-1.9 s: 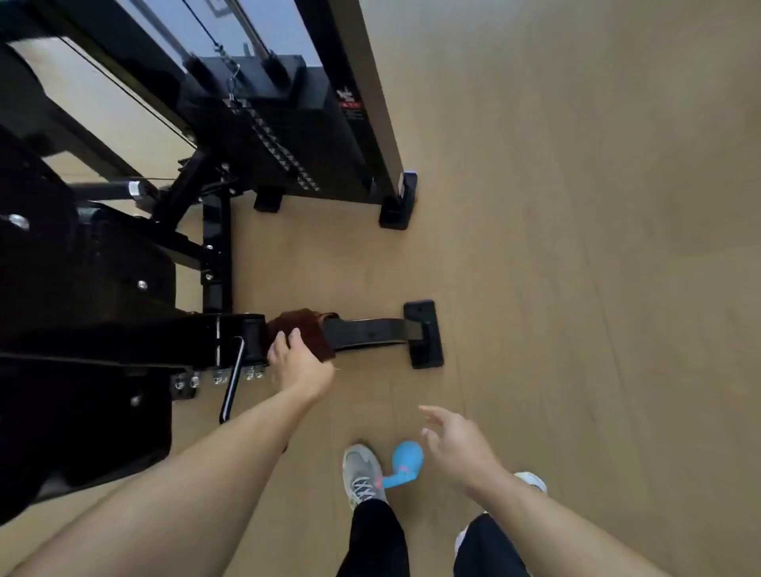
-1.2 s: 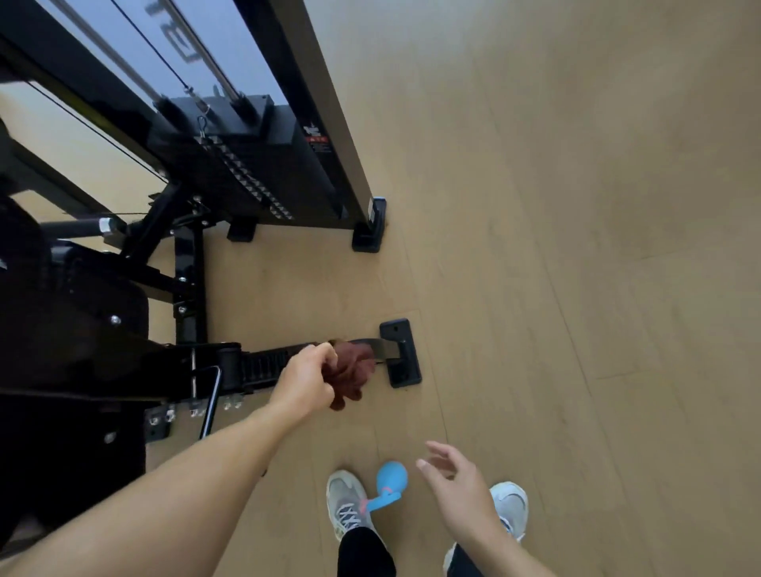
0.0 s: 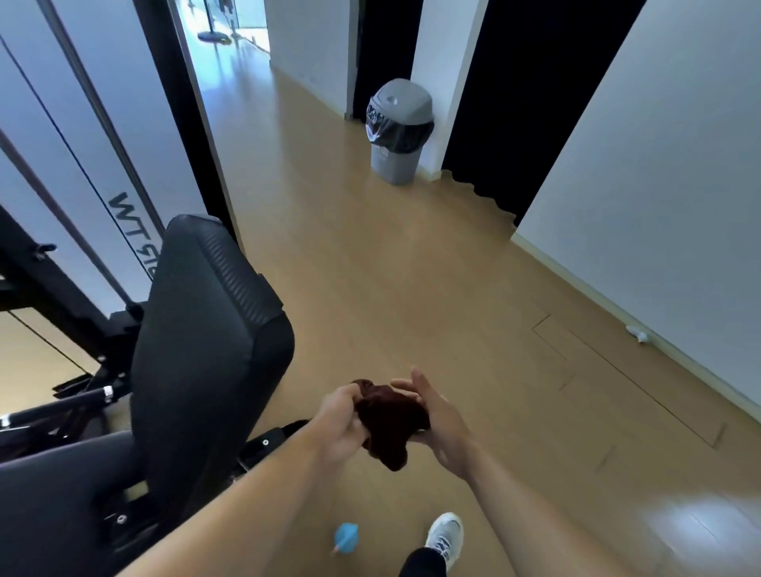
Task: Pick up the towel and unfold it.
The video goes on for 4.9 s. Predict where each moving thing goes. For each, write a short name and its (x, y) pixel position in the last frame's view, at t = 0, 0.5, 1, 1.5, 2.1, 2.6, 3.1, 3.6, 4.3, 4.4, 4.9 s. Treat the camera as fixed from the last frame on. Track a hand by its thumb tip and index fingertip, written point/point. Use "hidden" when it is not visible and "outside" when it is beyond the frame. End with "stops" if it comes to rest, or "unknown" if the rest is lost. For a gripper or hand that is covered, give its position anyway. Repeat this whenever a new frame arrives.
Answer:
dark brown towel: (390, 420) (382, 445) (436, 503) (416, 544) (418, 444) (411, 487) (401, 436) (410, 454) (414, 459) (411, 467) (332, 478)
left hand: (365, 400)/(386, 403) (354, 457)/(365, 445) (359, 505)/(357, 505) (335, 426)/(373, 426) (391, 433)/(377, 449) (402, 446)/(386, 471) (384, 393)/(385, 380) (360, 363)/(398, 377) (395, 421)/(400, 402) (392, 424)/(388, 410) (288, 423)/(281, 428)
right hand: (402, 374)/(389, 385) (398, 451)/(401, 446) (475, 473)/(434, 464) (506, 531)/(458, 541) (414, 388)/(409, 386) (404, 419)/(399, 421) (394, 388)/(373, 362) (404, 401)/(394, 397) (400, 410)/(400, 388) (394, 418)/(402, 400) (328, 439)/(330, 417)

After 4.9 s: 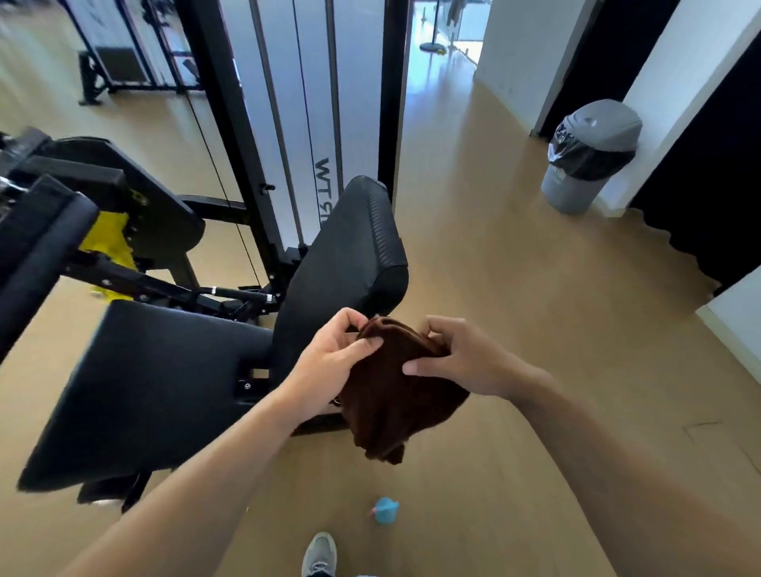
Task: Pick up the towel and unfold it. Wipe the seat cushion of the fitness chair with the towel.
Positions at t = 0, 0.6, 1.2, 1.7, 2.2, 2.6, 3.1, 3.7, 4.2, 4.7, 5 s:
dark brown towel: (396, 393) (364, 283) (350, 267) (322, 294) (302, 369) (298, 324) (280, 355) (275, 348) (273, 343) (265, 374) (271, 335)
left hand: (381, 336)/(375, 336) (305, 198)/(294, 195) (302, 254)/(310, 245) (270, 305)/(277, 294) (240, 327)/(252, 312) (242, 337)/(253, 325) (249, 347)/(255, 343) (270, 360)/(269, 365) (270, 342)/(271, 344) (269, 381)/(268, 386) (273, 348)/(270, 350)
right hand: (404, 364)/(412, 352) (331, 203)/(330, 180) (314, 255)/(316, 232) (290, 267)/(297, 262) (270, 368)/(261, 354) (273, 307)/(287, 294) (269, 328)/(276, 323) (266, 329)/(270, 325) (266, 332)/(279, 329) (262, 384)/(269, 380) (263, 339)/(270, 336)

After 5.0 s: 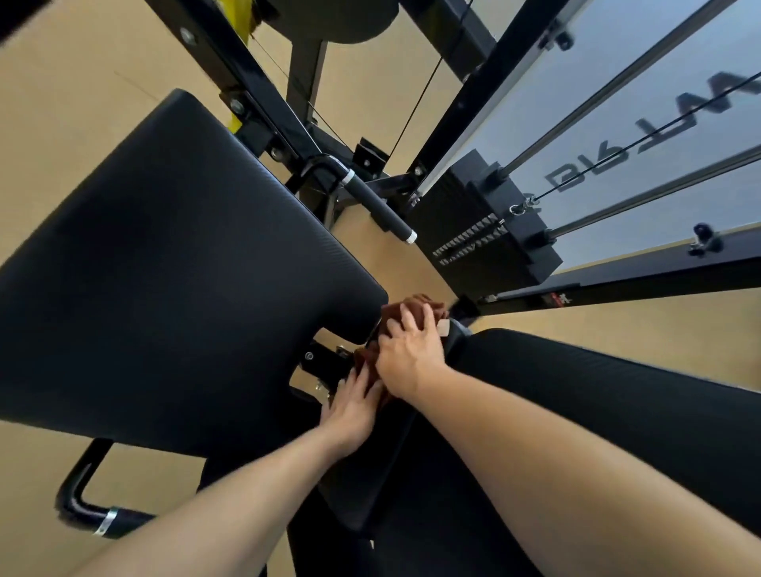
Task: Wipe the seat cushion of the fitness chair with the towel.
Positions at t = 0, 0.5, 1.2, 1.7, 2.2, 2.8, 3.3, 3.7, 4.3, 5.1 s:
dark brown towel: (386, 339) (387, 365) (416, 396) (393, 454) (413, 414) (382, 479) (457, 388) outside (673, 451) (558, 400)
left hand: (380, 375)/(370, 351) (387, 414)/(369, 384) (395, 442)/(396, 415) (377, 511)/(378, 492) (398, 458)/(399, 430) (364, 534)/(371, 508) (441, 415)/(446, 377) outside (629, 562)/(603, 447) (590, 487)/(551, 392)
right hand: (375, 349)/(383, 331) (378, 383)/(378, 365) (412, 387)/(431, 367) (390, 433)/(403, 396) (415, 385)/(427, 378) (389, 445)/(397, 433) (491, 329)/(485, 320) outside (629, 416)/(650, 351) (556, 380)/(541, 329)

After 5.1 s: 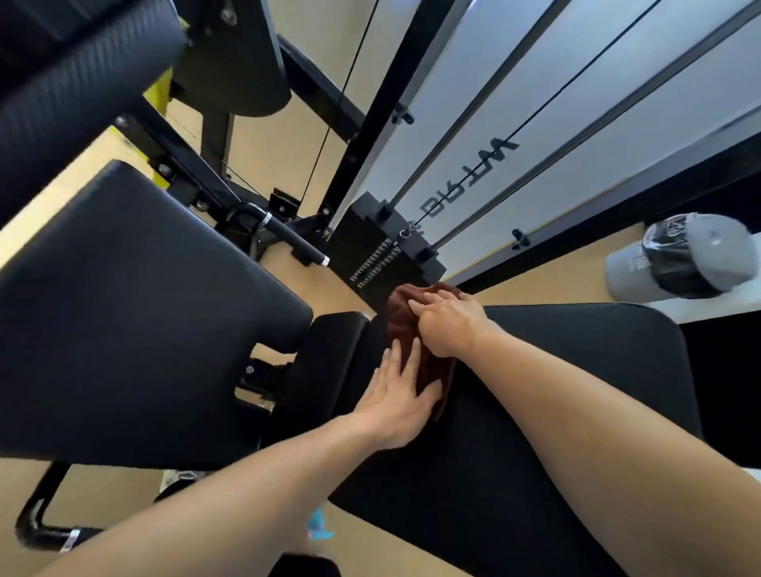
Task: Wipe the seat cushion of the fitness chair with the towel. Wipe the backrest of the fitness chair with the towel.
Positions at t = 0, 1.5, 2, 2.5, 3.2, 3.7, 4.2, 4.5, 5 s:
dark brown towel: (422, 339) outside (447, 566) (407, 555) (300, 486) outside outside (718, 413) outside
left hand: (438, 377)/(415, 333) outside/(503, 551) unknown
right hand: (421, 328)/(412, 302) outside/(487, 533) unknown

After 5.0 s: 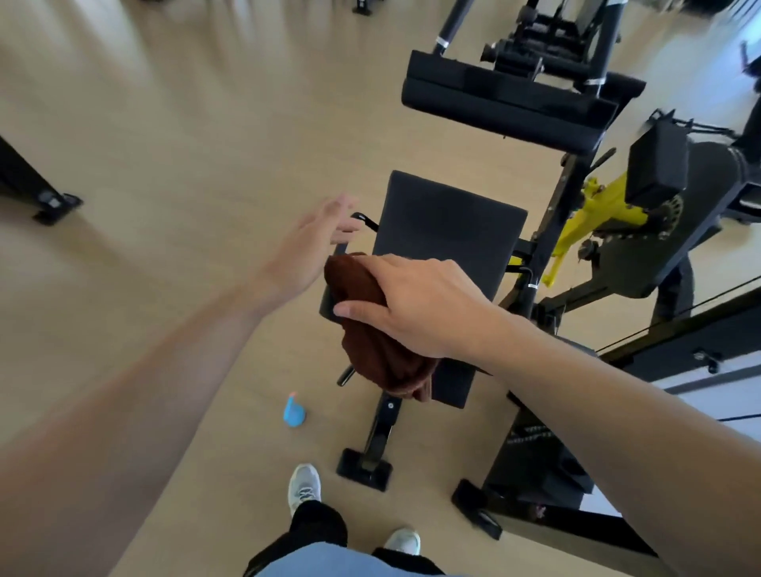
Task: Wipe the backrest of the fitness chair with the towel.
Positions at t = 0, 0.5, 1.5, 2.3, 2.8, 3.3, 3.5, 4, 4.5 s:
dark brown towel: (378, 333) (413, 340) (364, 308) (361, 306) (352, 286) (508, 349) (569, 374) (596, 387) (506, 334)
left hand: (342, 196)/(361, 205) (344, 220)/(376, 237) (330, 279)/(346, 289) (297, 307)/(311, 317) (343, 171)/(369, 195) (511, 208)/(513, 240) (544, 285)/(541, 296) (561, 338)/(537, 344) (485, 320)/(471, 325)
right hand: (331, 302)/(344, 257) (382, 315)/(392, 276) (350, 312)/(365, 310) (354, 319)/(370, 309) (338, 263)/(352, 280) (538, 362)/(501, 302) (603, 345)/(582, 329) (576, 334)/(560, 335) (501, 312)/(491, 324)

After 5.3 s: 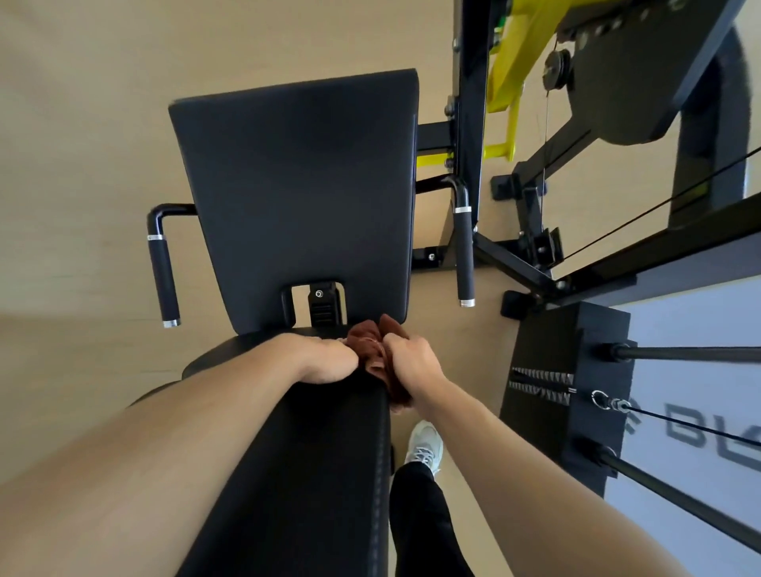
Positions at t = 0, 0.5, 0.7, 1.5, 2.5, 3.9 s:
dark brown towel: (378, 355) (373, 353) (369, 351) (250, 417) (99, 451) (321, 358)
left hand: (353, 353)/(346, 342) (336, 360)/(323, 351) (298, 352)/(296, 342) (131, 410)/(153, 395) (47, 408)/(75, 409) (149, 359)/(168, 352)
right hand: (389, 346)/(374, 331) (379, 336)/(369, 350) (356, 333)/(351, 352) (204, 417)/(249, 432) (13, 487)/(113, 466) (329, 367)/(326, 383)

